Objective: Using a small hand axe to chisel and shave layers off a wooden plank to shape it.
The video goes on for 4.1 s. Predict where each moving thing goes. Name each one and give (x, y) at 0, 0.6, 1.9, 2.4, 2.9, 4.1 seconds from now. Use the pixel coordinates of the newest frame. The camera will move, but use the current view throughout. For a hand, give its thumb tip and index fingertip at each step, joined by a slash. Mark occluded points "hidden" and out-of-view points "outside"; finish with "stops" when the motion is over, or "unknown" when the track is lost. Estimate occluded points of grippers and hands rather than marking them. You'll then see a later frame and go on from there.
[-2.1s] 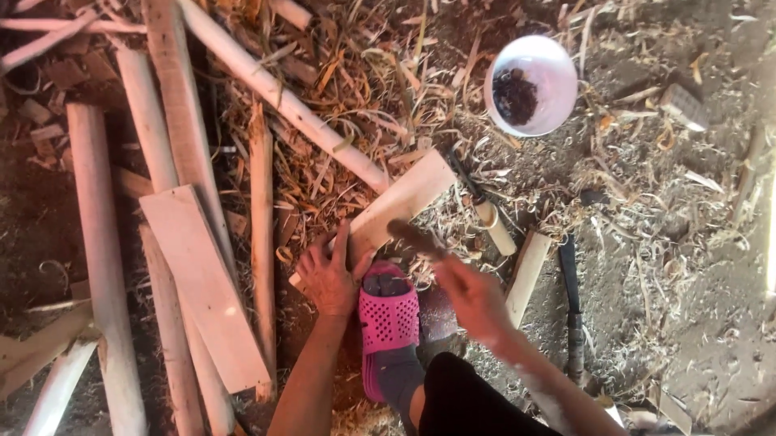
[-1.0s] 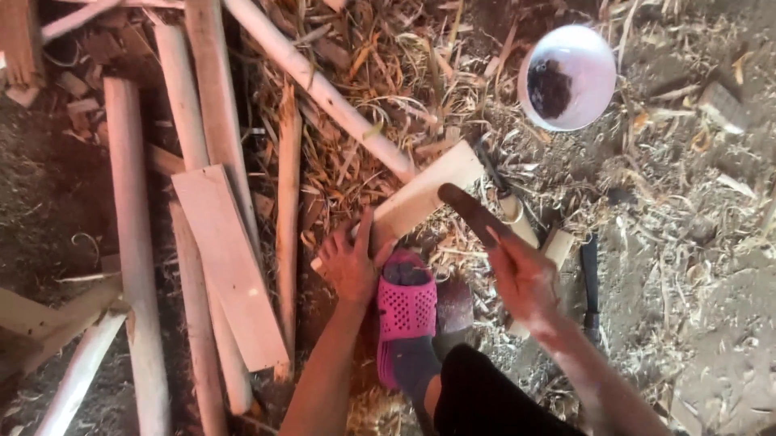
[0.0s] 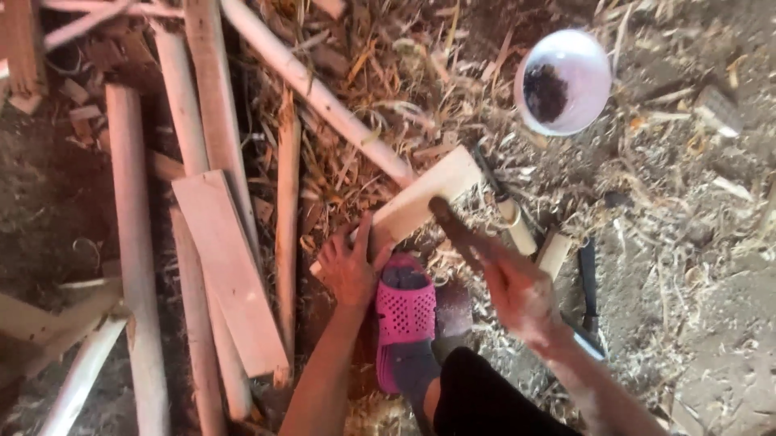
short pale wooden plank: (400, 214) (401, 210) (384, 213) (380, 215) (381, 219) (391, 207)
claw hammer with black grip: (512, 276) (523, 259) (500, 272) (489, 268) (500, 272) (573, 234)
left hand: (393, 241)/(367, 211) (393, 242)/(367, 212) (383, 243)/(363, 206) (381, 241)/(359, 206) (380, 243)/(360, 205) (360, 249)/(353, 224)
right hand: (484, 256)/(476, 241) (493, 246)/(490, 246) (480, 263)/(476, 252) (461, 257)/(447, 253) (468, 258)/(470, 267) (580, 224)/(527, 221)

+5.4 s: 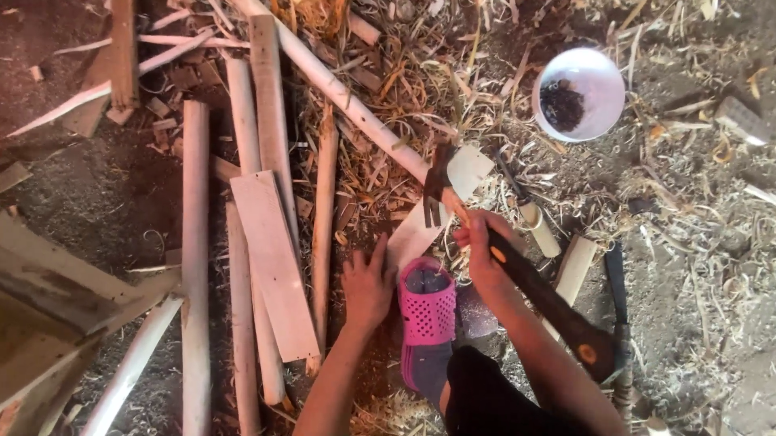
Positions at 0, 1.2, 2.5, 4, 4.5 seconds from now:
short pale wooden plank: (418, 228) (417, 232) (431, 215) (433, 216) (423, 221)
claw hammer with black grip: (509, 260) (480, 307) (614, 231) (522, 244) (489, 260)
left hand: (396, 270)/(386, 237) (389, 268)/(381, 235) (454, 236)/(457, 231) (407, 247)/(407, 235) (401, 248)/(399, 237)
right hand: (477, 220)/(467, 215) (460, 266)/(460, 266) (544, 203)/(542, 213) (489, 208)/(489, 212) (448, 228)/(451, 227)

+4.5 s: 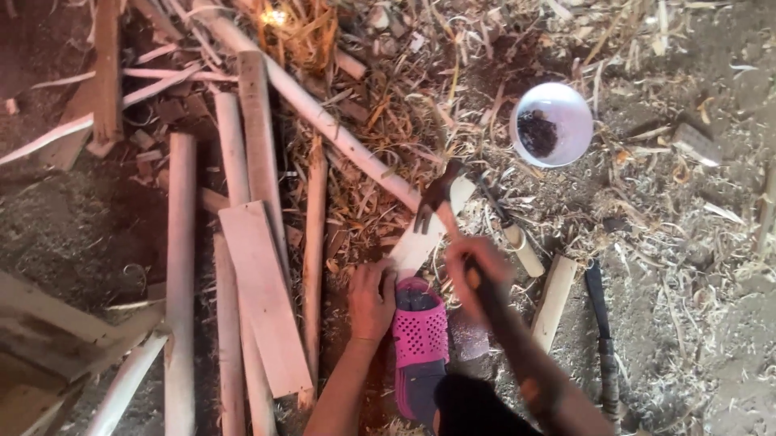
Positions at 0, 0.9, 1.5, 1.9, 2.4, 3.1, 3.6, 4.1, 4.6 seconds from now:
short pale wooden plank: (415, 247) (420, 240) (420, 240) (428, 230) (440, 190) (371, 229) (394, 240) (396, 258) (393, 266)
claw hammer with black grip: (483, 286) (575, 265) (576, 313) (577, 314) (576, 316) (576, 312) (573, 314) (522, 349) (515, 357)
left hand: (394, 275)/(392, 264) (428, 268)/(431, 267) (515, 190)/(513, 171) (430, 255)/(405, 227) (443, 199)/(433, 194) (402, 268)/(399, 262) (402, 250)/(402, 228) (402, 247)/(388, 229) (400, 228)/(395, 225)
right hand: (442, 255)/(444, 255) (512, 241)/(510, 245) (533, 288)/(529, 291) (529, 285)/(528, 288) (526, 283)/(524, 287) (524, 282)/(523, 286) (518, 282)/(516, 287) (515, 318)/(501, 317) (489, 319)/(488, 318)

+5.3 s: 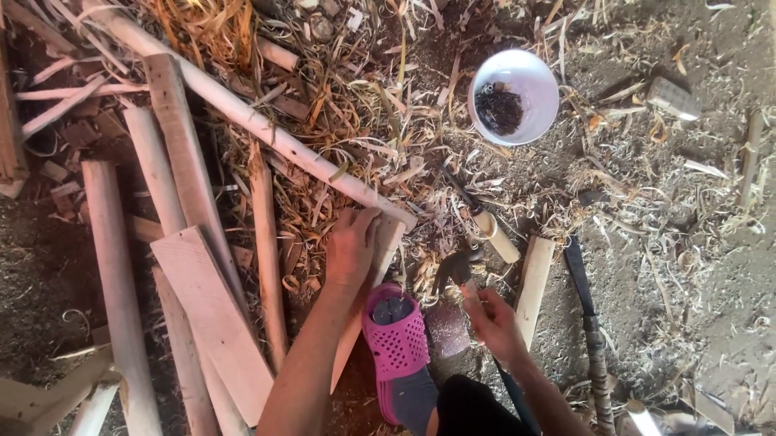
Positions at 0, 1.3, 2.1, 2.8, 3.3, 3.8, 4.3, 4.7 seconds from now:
short pale wooden plank: (364, 291) (373, 263) (369, 269) (370, 271) (372, 268) (355, 271) (367, 276) (364, 278)
claw hammer with black grip: (497, 345) (492, 281) (484, 264) (478, 258) (483, 254) (512, 330) (535, 287) (540, 298)
left hand: (378, 224)/(374, 211) (391, 244)/(386, 217) (390, 245)/(384, 220) (389, 244)/(384, 218) (390, 246)/(382, 218) (384, 256)/(381, 242) (380, 266)/(368, 243) (378, 267)/(368, 249)
right hand: (471, 304)/(469, 311) (457, 254)/(457, 265) (454, 248)/(456, 263) (445, 235)/(444, 238) (454, 226)/(452, 238) (482, 307)/(479, 282) (503, 280)/(485, 265) (471, 269)/(471, 267)

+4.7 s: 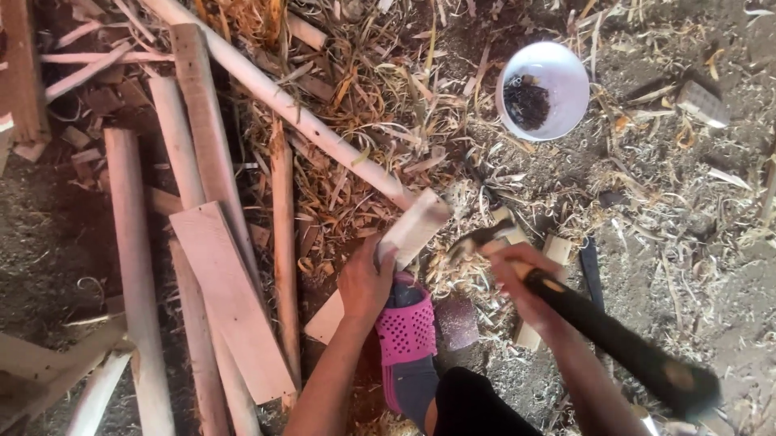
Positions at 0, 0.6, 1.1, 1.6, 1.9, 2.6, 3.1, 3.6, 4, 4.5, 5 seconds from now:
short pale wooden plank: (380, 264) (380, 264) (377, 265) (378, 264) (378, 263) (378, 260) (377, 275) (380, 276) (368, 290) (380, 260) (380, 260)
claw hammer with black grip: (558, 296) (498, 271) (512, 255) (551, 127) (527, 110) (544, 96) (520, 230) (498, 238) (460, 222) (563, 254) (604, 300)
left hand: (392, 255)/(384, 236) (392, 257)/(381, 242) (392, 257)/(381, 242) (393, 255)/(381, 242) (391, 254)/(379, 241) (395, 250)/(384, 238) (393, 262)/(382, 244) (395, 261)/(384, 244) (398, 264)/(381, 244) (426, 268)/(430, 257) (428, 273)/(432, 267)
right hand: (489, 263)/(488, 261) (461, 229)/(463, 232) (461, 237)/(454, 216) (480, 154)/(483, 161) (470, 151)/(472, 154) (483, 135)/(482, 140) (466, 222)/(462, 209) (460, 237)/(452, 234) (402, 232)/(403, 227) (540, 233)/(526, 236) (588, 277)/(581, 281)

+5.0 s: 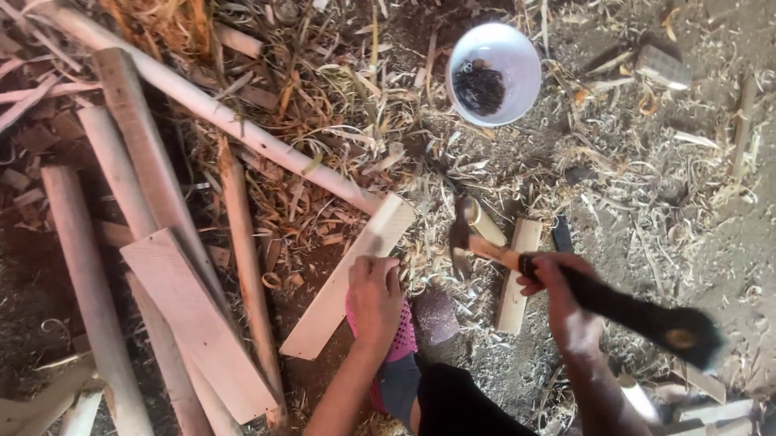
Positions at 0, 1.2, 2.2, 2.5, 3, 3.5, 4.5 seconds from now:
claw hammer with black grip: (564, 281) (535, 319) (535, 303) (537, 305) (533, 304) (545, 298) (568, 294)
left hand: (394, 272)/(397, 265) (424, 307)/(434, 300) (401, 272)/(400, 259) (441, 334)/(444, 292) (407, 297)/(421, 273) (428, 297)/(433, 265) (417, 308)/(434, 289)
right hand: (547, 259)/(541, 264) (499, 284)/(501, 288) (493, 270)/(494, 279) (493, 273)/(499, 280) (488, 266)/(490, 275) (494, 259)/(498, 274) (511, 263)/(513, 268)

